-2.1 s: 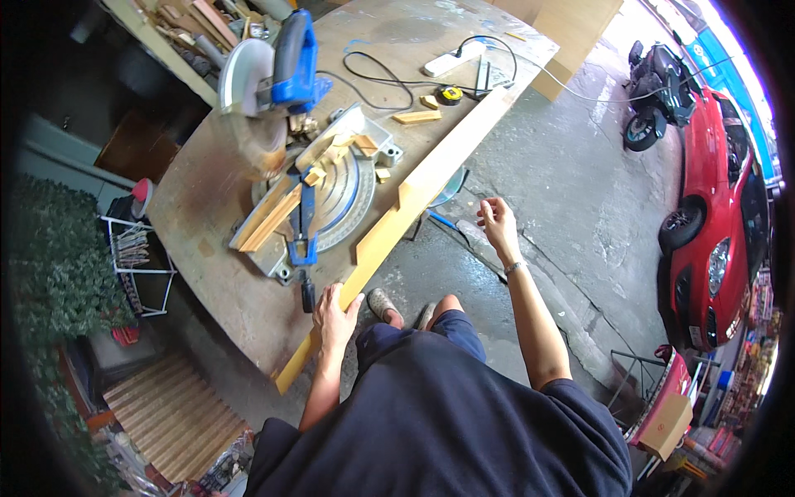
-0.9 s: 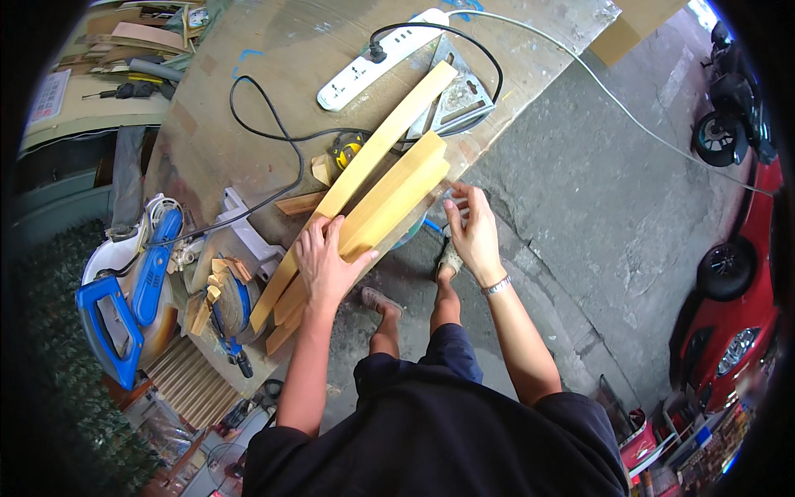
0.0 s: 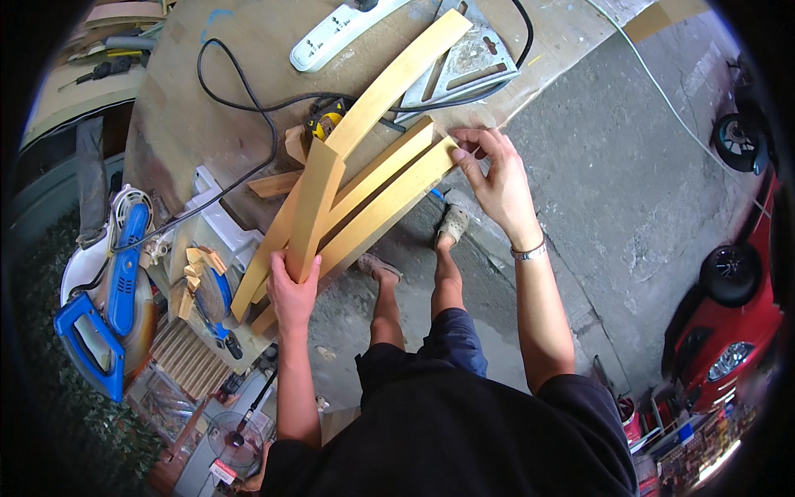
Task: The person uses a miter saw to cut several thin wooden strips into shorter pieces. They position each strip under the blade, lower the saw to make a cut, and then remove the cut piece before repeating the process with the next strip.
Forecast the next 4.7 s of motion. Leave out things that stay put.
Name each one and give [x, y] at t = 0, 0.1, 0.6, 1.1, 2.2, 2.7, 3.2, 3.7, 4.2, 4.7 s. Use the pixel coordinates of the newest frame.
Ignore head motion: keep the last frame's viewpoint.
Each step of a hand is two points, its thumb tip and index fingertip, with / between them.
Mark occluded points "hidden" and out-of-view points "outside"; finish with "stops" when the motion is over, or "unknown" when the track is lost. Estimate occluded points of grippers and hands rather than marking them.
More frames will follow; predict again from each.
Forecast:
thin yellow wooden strip: [302, 242] [299, 238] [298, 304] [253, 381] [184, 311] stops
left hand: [318, 258]/[291, 253] [316, 257]/[290, 254] [314, 322]/[278, 302] [268, 379]/[252, 365] [191, 306]/[183, 301] [189, 306]/[184, 301] [189, 311]/[183, 301] [187, 313]/[177, 310] [188, 308]/[183, 303] [187, 306]/[184, 301]
right hand: [462, 152]/[461, 136] [456, 157]/[459, 141] [482, 167]/[475, 156] [262, 322]/[269, 319] [209, 305]/[197, 294] [206, 309]/[193, 296] [200, 317]/[193, 308] [198, 312]/[192, 303] [197, 306]/[184, 295] [201, 301]/[183, 292]

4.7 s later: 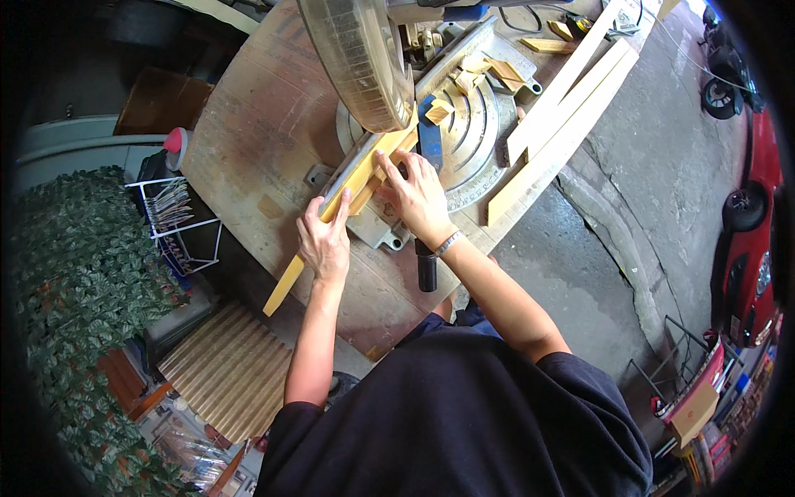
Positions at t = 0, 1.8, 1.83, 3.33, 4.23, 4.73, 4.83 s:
thin yellow wooden strip: [329, 214] [356, 218] [355, 219] [353, 222] stops
blue and silver miter saw head: [379, 27] outside outside outside [522, 77] [519, 82] [519, 84]
left hand: [333, 215]/[349, 189] [404, 179]/[395, 148] [404, 178]/[396, 146] [395, 171]/[394, 148] [390, 174]/[388, 158] stops

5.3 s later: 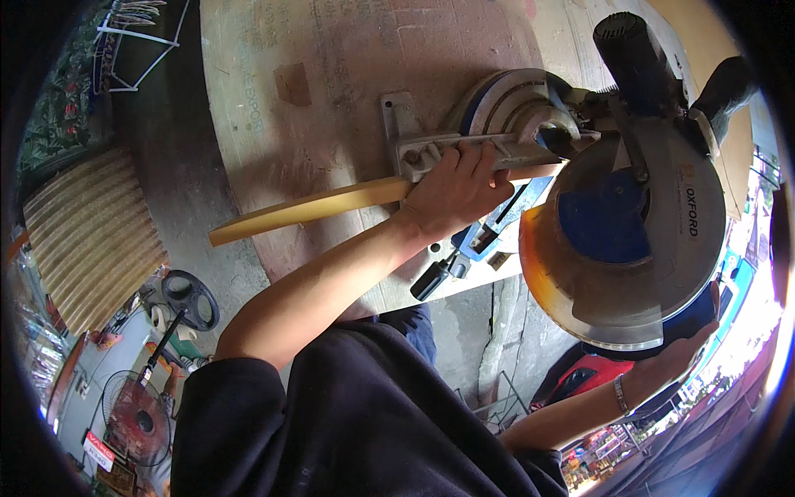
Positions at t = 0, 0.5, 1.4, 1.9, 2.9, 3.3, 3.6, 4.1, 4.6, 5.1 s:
thin yellow wooden strip: [383, 190] [378, 190] [374, 189] [372, 187] [367, 185] [368, 185] [368, 184] [369, 180] [380, 173] [390, 173]
blue and silver miter saw head: [625, 231] [618, 230] [613, 225] [610, 226] [600, 231] [596, 231] [593, 235] [572, 231] [652, 205] [695, 178]
left hand: [485, 186]/[499, 172] [486, 184]/[497, 172] [491, 184]/[498, 174] [492, 184]/[498, 175] [493, 184]/[501, 176] [492, 183]/[507, 172] [489, 182]/[507, 171] [486, 185]/[503, 171] [483, 181]/[494, 160] [446, 169]/[460, 151]
right hand: [721, 327]/[715, 286] [713, 334]/[707, 293] [697, 335]/[690, 311] [691, 337]/[681, 312] [681, 349]/[678, 315] [676, 348]/[672, 311] [671, 352]/[671, 307] [633, 354]/[641, 305] [736, 251]/[720, 231] [627, 277]/[625, 270]

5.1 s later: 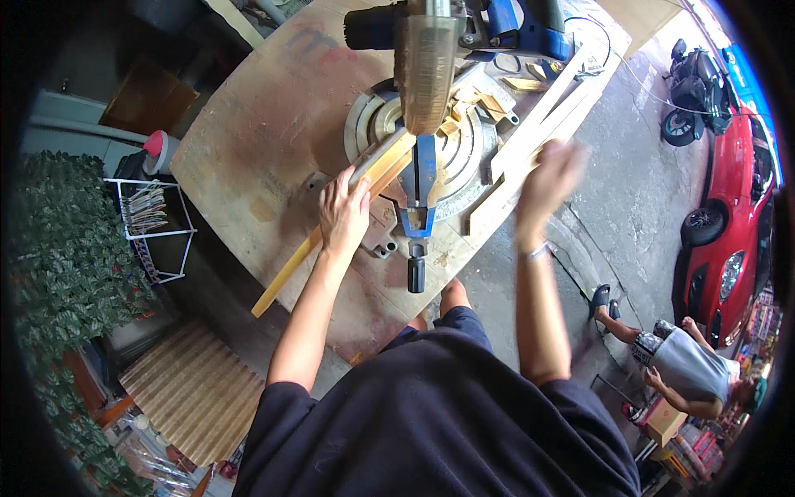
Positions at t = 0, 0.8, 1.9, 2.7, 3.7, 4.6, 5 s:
thin yellow wooden strip: [333, 219] [357, 235] [461, 280] [556, 126] [553, 110] [551, 103] [545, 107]
left hand: [367, 193]/[365, 176] [310, 279]/[295, 275] [408, 314]/[399, 310] [552, 153]/[548, 132] [550, 130]/[538, 115] [555, 114]/[546, 97] [547, 116]/[540, 92]
right hand: [547, 144]/[544, 142] [408, 209]/[434, 187] [587, 195]/[578, 209] [615, 209]/[607, 214] [609, 143]/[603, 147] [577, 92]/[587, 88] [601, 85]/[597, 90]

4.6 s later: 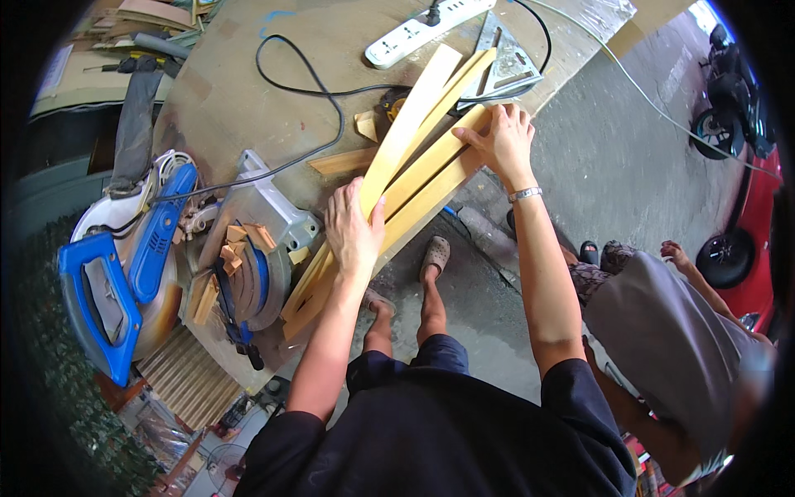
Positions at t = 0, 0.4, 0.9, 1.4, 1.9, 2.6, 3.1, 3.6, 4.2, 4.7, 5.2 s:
thin yellow wooden strip: [375, 181] [373, 183] [389, 179] [380, 180] [374, 200] stops
thin yellow wooden strip: [397, 195] [402, 210] [430, 224] [441, 237] [422, 300] [319, 359] [227, 343] [216, 309] [222, 311] [218, 307] [215, 299]
left hand: [382, 197]/[360, 176] [378, 196]/[362, 163] [383, 206]/[372, 174] [381, 197]/[359, 158] [397, 350]/[379, 327] [320, 378]/[300, 353] [222, 367]/[207, 356] [217, 321]/[203, 312] [211, 324]/[206, 312] [213, 322]/[201, 310] [207, 314]/[201, 305]
right hand: [461, 128]/[491, 112] [511, 107]/[505, 117] [566, 129]/[544, 141] [619, 121]/[594, 130] [481, 181]/[465, 197] [357, 265]/[340, 274] [234, 297]/[227, 288] [237, 293]/[235, 277] [228, 297]/[235, 275] stops

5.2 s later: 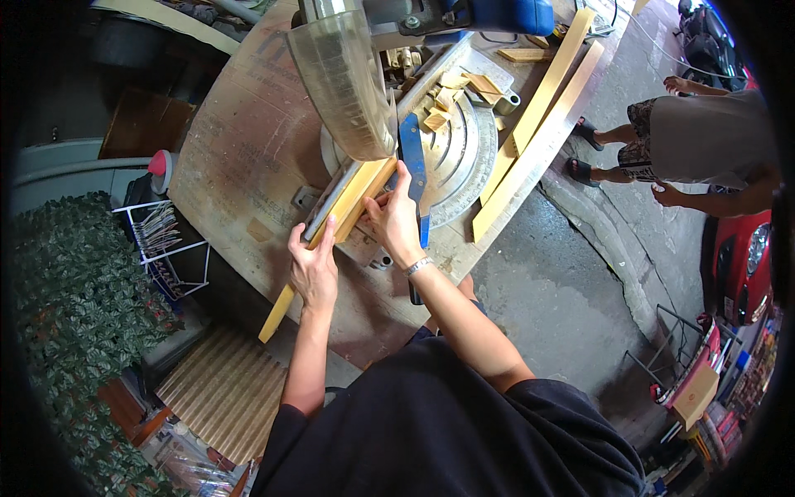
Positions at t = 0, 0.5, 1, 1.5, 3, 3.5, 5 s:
thin yellow wooden strip: [325, 232] [325, 228] [323, 228] [326, 237] [340, 239] [336, 241] [331, 249]
blue and silver miter saw head: [373, 43] [373, 43] [373, 43] [373, 43] [403, 52] [391, 93] [369, 156]
left hand: [330, 239]/[331, 216] [332, 234]/[335, 212] [349, 214]/[350, 189] [367, 200]/[369, 161] [376, 193]/[383, 159] [376, 190]/[375, 158] [370, 192]/[371, 162]
right hand: [368, 201]/[403, 165] [368, 199]/[401, 163] [369, 198]/[401, 163] [377, 193]/[398, 161] outside outside [603, 58]/[568, 43]

